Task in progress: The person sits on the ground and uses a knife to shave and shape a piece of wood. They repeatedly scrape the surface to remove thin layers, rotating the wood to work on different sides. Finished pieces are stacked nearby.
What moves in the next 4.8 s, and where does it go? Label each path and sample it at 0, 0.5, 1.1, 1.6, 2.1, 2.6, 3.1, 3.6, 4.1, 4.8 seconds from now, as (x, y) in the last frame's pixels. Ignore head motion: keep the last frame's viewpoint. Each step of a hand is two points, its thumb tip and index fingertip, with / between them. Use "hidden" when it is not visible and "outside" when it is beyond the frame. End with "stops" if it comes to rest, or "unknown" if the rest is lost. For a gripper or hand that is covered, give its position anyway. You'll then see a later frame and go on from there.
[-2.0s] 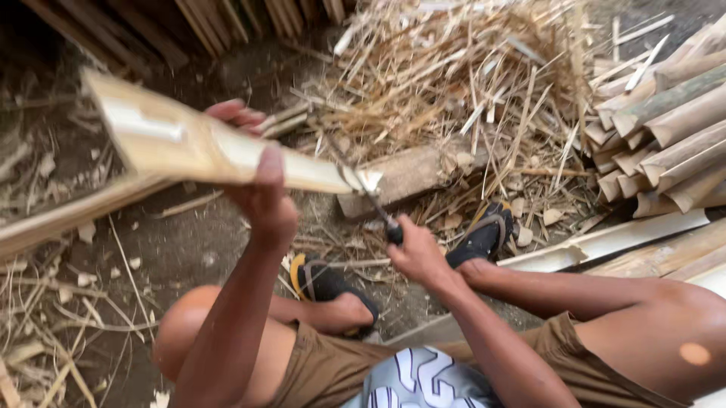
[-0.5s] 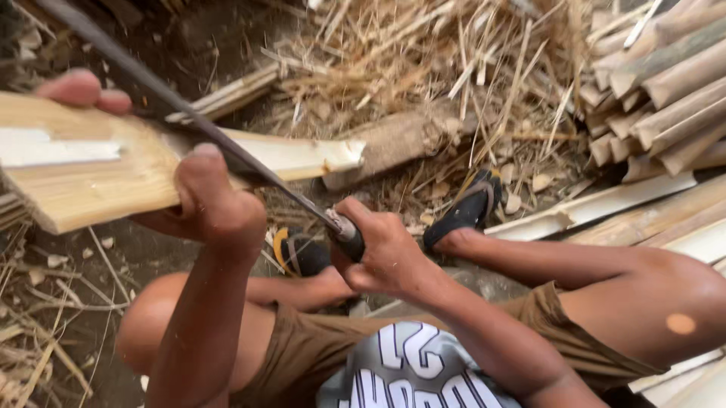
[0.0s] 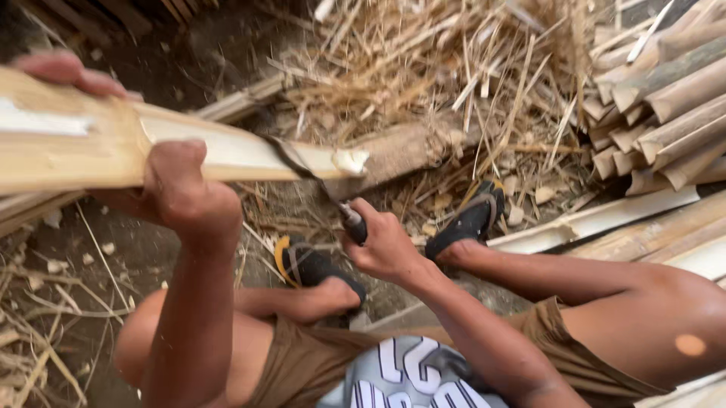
machete with black and blue handle: (312, 181) (373, 180) (377, 175) (440, 93) (390, 102) (361, 177) (377, 192) (330, 174) (318, 193) (250, 167)
wide split bamboo slat: (170, 145) (167, 124) (260, 118) (265, 114) (251, 116) (176, 128) (198, 218) (277, 243) (220, 231) (203, 196)
left hand: (202, 149)/(48, 103) (179, 127)/(56, 37) (260, 75)/(156, 23) (257, 64)/(192, 24) (246, 78)/(153, 34) (207, 113)/(87, 69) (204, 208)/(119, 176) (290, 261)/(209, 238) (251, 252)/(187, 216) (207, 209)/(125, 176)
right hand: (354, 239)/(357, 226) (388, 227)/(388, 226) (377, 205)/(385, 191) (384, 194)/(391, 196) (386, 199)/(396, 197) (390, 228)/(397, 220) (395, 236)/(402, 227) (361, 248)/(370, 231) (359, 251)/(361, 236) (351, 241)/(350, 223)

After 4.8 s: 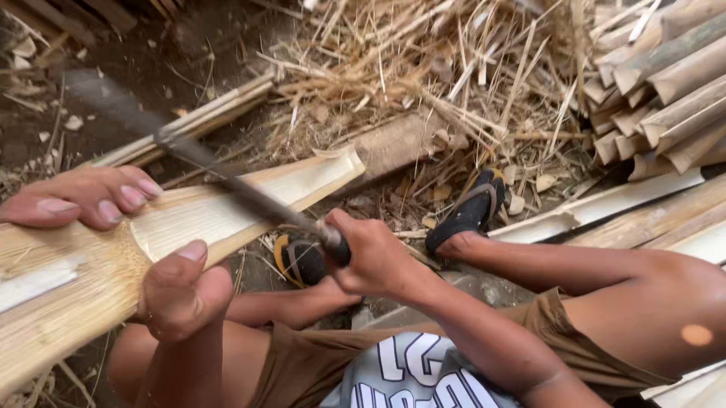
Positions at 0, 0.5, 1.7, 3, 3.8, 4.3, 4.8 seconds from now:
machete with black and blue handle: (233, 184) (351, 186) (347, 163) (334, 174) (361, 195) (335, 197) (308, 208)
wide split bamboo slat: (170, 232) (152, 218) (149, 208) (131, 171) (127, 183) (136, 208) (121, 214)
left hand: (176, 246)/(81, 221) (151, 237)/(69, 206) (124, 234)/(66, 202) (151, 145)/(49, 112) (165, 163)/(37, 108) (106, 219)/(118, 157) (55, 230)/(75, 175)
right hand: (342, 252)/(340, 233) (366, 236)/(375, 230) (359, 218)/(362, 208) (355, 225)/(357, 211) (376, 237)/(383, 232) (355, 231)/(361, 229) (333, 247)/(338, 243)

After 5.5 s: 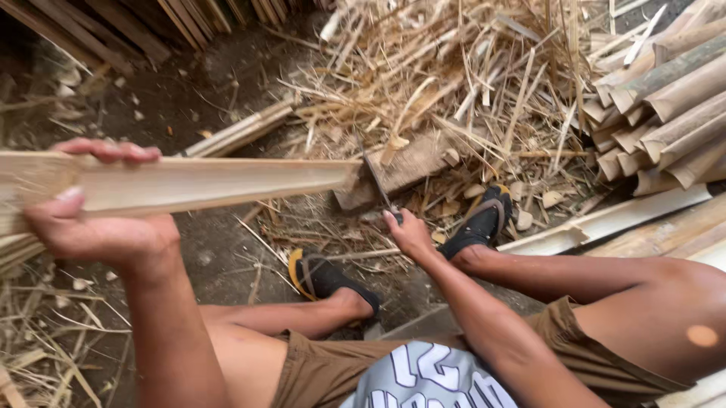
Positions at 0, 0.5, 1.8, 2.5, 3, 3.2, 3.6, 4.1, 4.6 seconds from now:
machete with black and blue handle: (380, 190) (382, 213) (418, 185) (342, 174) (376, 186) (377, 202) (333, 164) (356, 214) (363, 172)
wide split bamboo slat: (153, 187) (198, 198) (171, 151) (192, 118) (171, 122) (178, 122) (178, 136) (170, 125) (195, 94)
left hand: (79, 190)/(96, 155) (132, 224)/(172, 195) (174, 151)/(99, 101) (217, 114)/(114, 64) (195, 117)/(101, 73) (176, 121)/(101, 87) (204, 120)/(86, 109) (144, 95)/(57, 92) (167, 53)/(72, 43)
right hand: (381, 211)/(389, 221) (374, 224)/(384, 232) (423, 206)/(429, 215) (367, 231)/(378, 234) (393, 213)/(403, 223) (395, 222)/(400, 221) (381, 238)/(389, 243) (371, 236)/(375, 230) (395, 215)/(404, 221)

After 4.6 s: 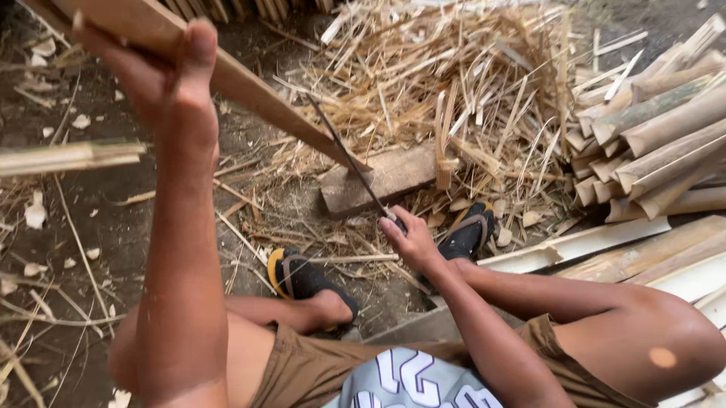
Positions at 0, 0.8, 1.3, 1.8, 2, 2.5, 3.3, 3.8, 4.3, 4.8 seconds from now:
machete with black and blue handle: (361, 176) (386, 194) (369, 167) (387, 149) (364, 161) (368, 168) (367, 146) (361, 173) (373, 172) (365, 175)
wide split bamboo slat: (221, 74) (257, 92) (227, 122) (223, 126) (219, 128) (222, 114) (226, 129) (225, 132) (228, 116) (223, 119)
left hand: (204, 29)/(109, 5) (311, 120)/(304, 105) (290, 135)/(285, 132) (281, 141)/(276, 137) (281, 144)/(270, 133) (287, 142)/(280, 134) (283, 141)/(267, 130) (285, 142)/(275, 134) (290, 139)/(280, 131) (304, 142)/(288, 128)
right hand: (388, 220)/(394, 228) (392, 237)/(400, 228) (372, 208)/(380, 205) (384, 195)/(383, 193) (369, 203)/(373, 198) (370, 210)/(376, 204) (375, 199)/(381, 199) (370, 212)/(375, 207) stops

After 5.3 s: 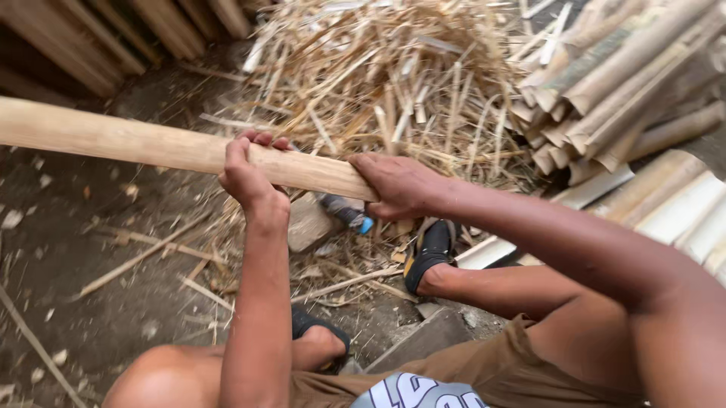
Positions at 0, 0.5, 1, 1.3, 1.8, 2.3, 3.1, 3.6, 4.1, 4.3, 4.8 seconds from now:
machete with black and blue handle: (338, 207) (338, 207) (338, 207) (338, 207) (338, 207) (338, 207) (338, 207) (338, 207) (330, 197) (324, 182) (267, 172)
wide split bamboo slat: (193, 151) (625, 74) outside (593, 62) stops
narrow split bamboo piece with white interior: (544, 219) (544, 219) (544, 219) (544, 219) (547, 222) (552, 259) (305, 50) (149, 152) (131, 170) (79, 151) (145, 222)
left hand: (247, 140)/(254, 135) (500, 189)/(497, 171) (572, 157)/(562, 139) (511, 217)/(511, 212) (516, 199)/(520, 197) (479, 191)/(483, 188) (349, 70)/(347, 44) (235, 181)/(222, 173) (135, 138)/(125, 137) (113, 140)/(115, 138) (65, 160)/outside
right hand: (371, 205)/(356, 158) (485, 213)/(515, 200) (580, 163)/(584, 177) (495, 245)/(520, 255) (504, 260)/(502, 260) (506, 297)/(488, 297) (384, 171)/(388, 171) (329, 197)/(333, 180) (347, 223)/(349, 200) (345, 213)/(352, 216) (322, 243)/(331, 218)

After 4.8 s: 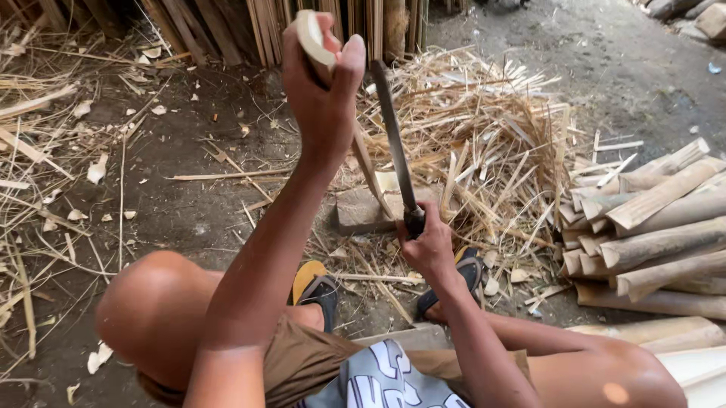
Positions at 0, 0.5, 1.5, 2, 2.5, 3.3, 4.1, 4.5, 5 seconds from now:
machete with black and blue handle: (397, 153) (399, 147) (396, 203) (387, 220) (397, 218) (373, 184) (370, 188) (372, 175) (356, 174)
narrow split bamboo piece with white interior: (349, 125) (354, 111) (386, 119) (362, 117) (371, 137) (393, 176) (384, 175) (350, 149) (331, 138)
left hand: (361, 63)/(336, 34) (360, 71)/(353, 41) (417, 83)/(394, 44) (406, 75)/(382, 42) (334, 78)/(328, 41) (359, 177)/(334, 139) (346, 167)/(317, 124) (304, 120)/(287, 84) (305, 102)/(291, 64)
right hand: (400, 227)/(416, 212) (401, 214)/(409, 208) (396, 230)/(406, 221) (389, 247)/(400, 233) (403, 257)/(411, 250) (398, 264)/(404, 247) (393, 269)/(397, 247) (389, 252)/(393, 234) (384, 242)/(385, 228)

